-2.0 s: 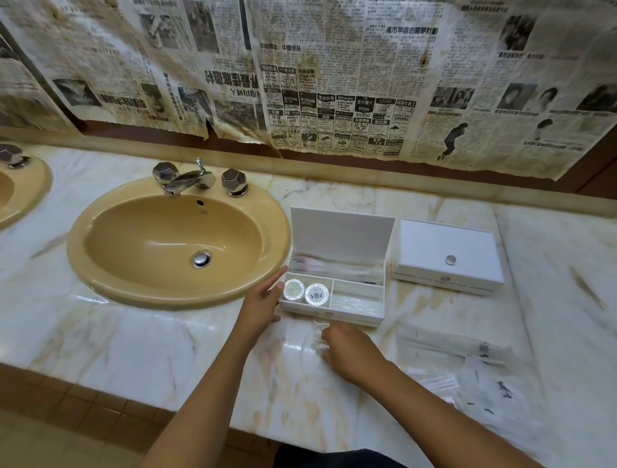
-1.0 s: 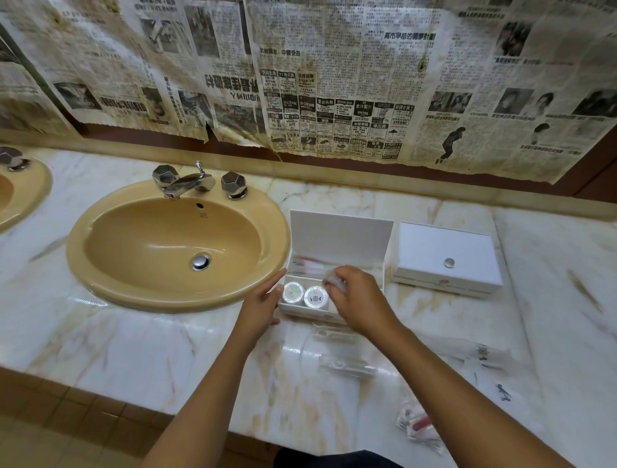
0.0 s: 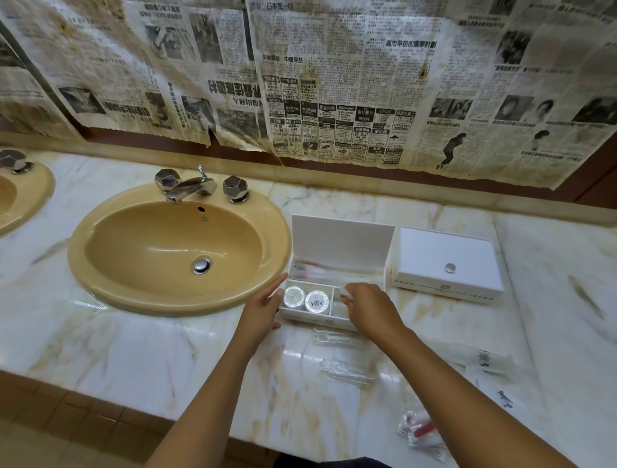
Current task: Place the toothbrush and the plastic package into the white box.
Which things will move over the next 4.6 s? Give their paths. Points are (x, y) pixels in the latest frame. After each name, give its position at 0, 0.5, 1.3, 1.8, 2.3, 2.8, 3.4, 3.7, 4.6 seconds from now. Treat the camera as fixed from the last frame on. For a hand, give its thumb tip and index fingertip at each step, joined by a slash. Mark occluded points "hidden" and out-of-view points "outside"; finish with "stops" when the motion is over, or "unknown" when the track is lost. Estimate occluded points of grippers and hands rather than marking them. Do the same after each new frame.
small clear floss pick packet: (345, 293) (354, 280) (348, 292) (344, 302) (343, 279) (350, 287) (344, 300) hidden hidden
right hand: (350, 297)/(356, 308) (346, 281)/(346, 291) (358, 299)/(359, 306) (344, 299)/(349, 306) (346, 283)/(340, 288) (349, 286)/(345, 296) (356, 302)/(354, 314) (351, 304)/(351, 316) (350, 296)/(344, 295)

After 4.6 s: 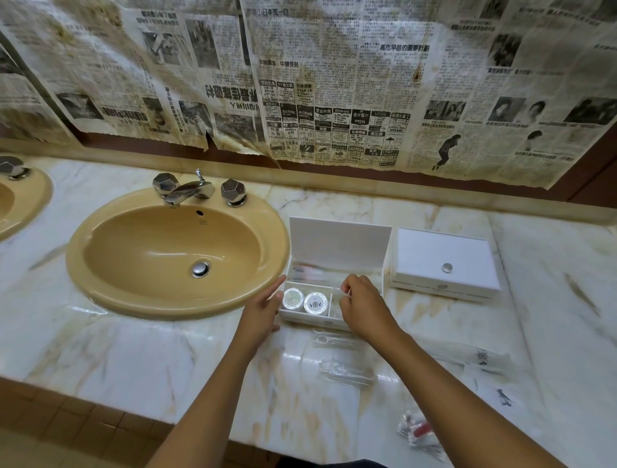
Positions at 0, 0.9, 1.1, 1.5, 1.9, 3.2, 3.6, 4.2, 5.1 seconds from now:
small clear floss pick packet: (335, 340) (335, 340) (335, 340) (326, 334) (317, 328) (311, 343) (309, 345) (337, 283) (345, 296)
right hand: (349, 296)/(342, 296) (348, 304)/(343, 313) (329, 302)/(326, 306) (341, 365)/(335, 356) (327, 340)/(320, 333) (324, 345)/(313, 341) (311, 349)/(311, 346) (336, 284)/(335, 292) (354, 303)/(345, 295)

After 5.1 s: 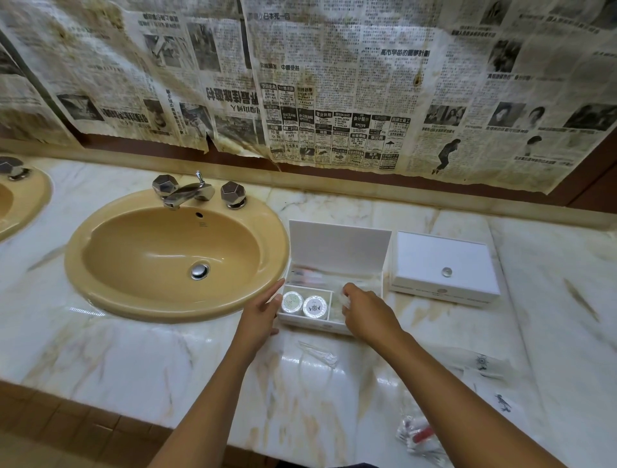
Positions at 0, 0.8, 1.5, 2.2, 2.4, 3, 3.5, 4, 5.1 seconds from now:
right hand: (353, 307)/(345, 298) (358, 310)/(353, 310) (335, 283)/(347, 292) (339, 292)/(346, 301) (342, 295)/(339, 296) (353, 300)/(355, 314) (345, 286)/(339, 297) (345, 292)/(338, 285) (331, 291)/(337, 279)

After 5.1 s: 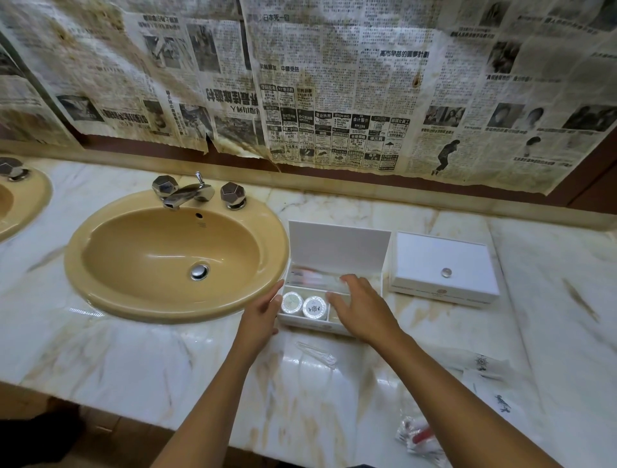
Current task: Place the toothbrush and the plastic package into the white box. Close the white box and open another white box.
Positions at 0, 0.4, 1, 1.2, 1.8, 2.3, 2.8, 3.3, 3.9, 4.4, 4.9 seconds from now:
small clear floss pick packet: (318, 354) (318, 354) (318, 354) (318, 354) (307, 348) (304, 330) (341, 308) (341, 310) (343, 314) hidden hidden
right hand: (331, 292)/(337, 279) (355, 298)/(351, 294) (362, 313)/(355, 317) (362, 314)/(354, 311) (316, 351)/(314, 347) (316, 337)/(309, 336) (358, 311)/(353, 319) (363, 318)/(359, 322) (335, 252)/(336, 222) (344, 279)/(324, 269) (332, 310)/(324, 311)

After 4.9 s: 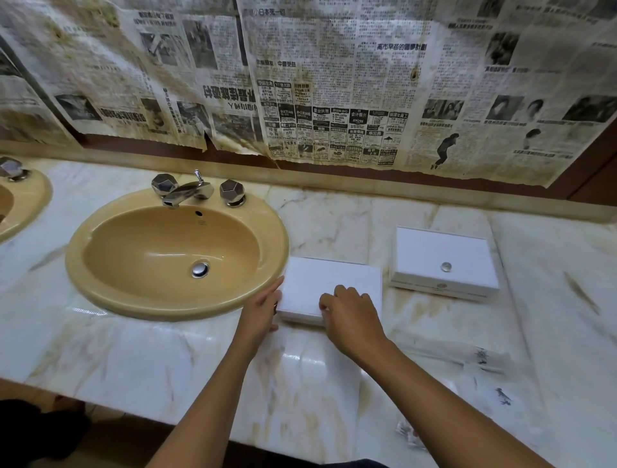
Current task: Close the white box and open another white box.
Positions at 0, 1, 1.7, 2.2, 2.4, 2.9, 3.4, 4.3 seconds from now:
white box with hinged lid: (330, 291) (331, 282) (329, 246) stops
white box with hinged lid: (444, 262) (444, 262) (444, 262) (444, 262) (444, 262) (442, 261) (451, 261) (347, 332)
left hand: (279, 290)/(286, 275) (287, 281)/(284, 268) (290, 243)/(286, 234) (314, 226)/(313, 212) (374, 233)/(373, 218) (421, 251)/(409, 233) (428, 245)/(420, 230) (305, 325)/(310, 308)
right hand: (332, 306)/(324, 306) (357, 282)/(384, 265) (355, 243)/(379, 230) (383, 231)/(399, 212) (429, 235)/(445, 219) (474, 263)/(493, 247) (489, 262)/(503, 245) (382, 337)/(397, 310)

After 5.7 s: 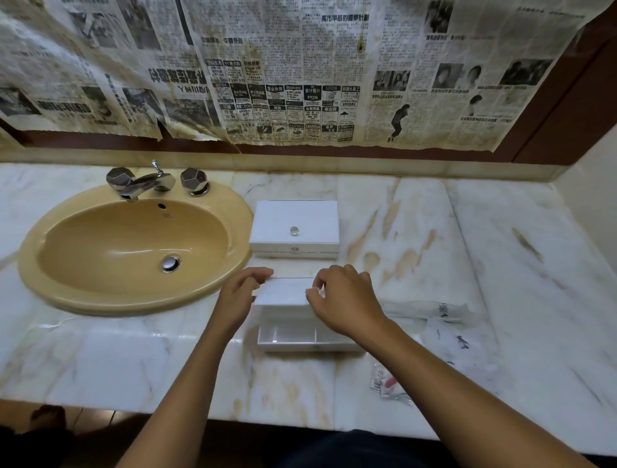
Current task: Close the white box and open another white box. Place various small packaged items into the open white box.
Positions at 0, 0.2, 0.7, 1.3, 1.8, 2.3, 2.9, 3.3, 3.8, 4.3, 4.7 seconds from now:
white box with hinged lid: (310, 316) (315, 315) (317, 307) stops
long frosted toothbrush packet: (424, 310) (424, 310) (424, 310) (439, 309) (435, 298) (346, 214) (309, 289) (315, 293) (319, 296) stops
long frosted toiletry packet: hidden hidden hidden hidden hidden (429, 315) (429, 315) (429, 315) (429, 315) (442, 316) (445, 309)
left hand: (251, 283)/(272, 274) (257, 287)/(272, 277) (272, 269)/(273, 270) (267, 289)/(268, 277) stops
right hand: (313, 283)/(315, 288) (312, 256)/(317, 268) (357, 217)/(355, 206) (393, 303)/(381, 291) (391, 265)/(383, 261) (360, 212)/(354, 203) (303, 290)/(298, 290) (290, 304)/(302, 308) (364, 279)/(359, 285) (397, 314)/(381, 304) (399, 289)/(389, 292)

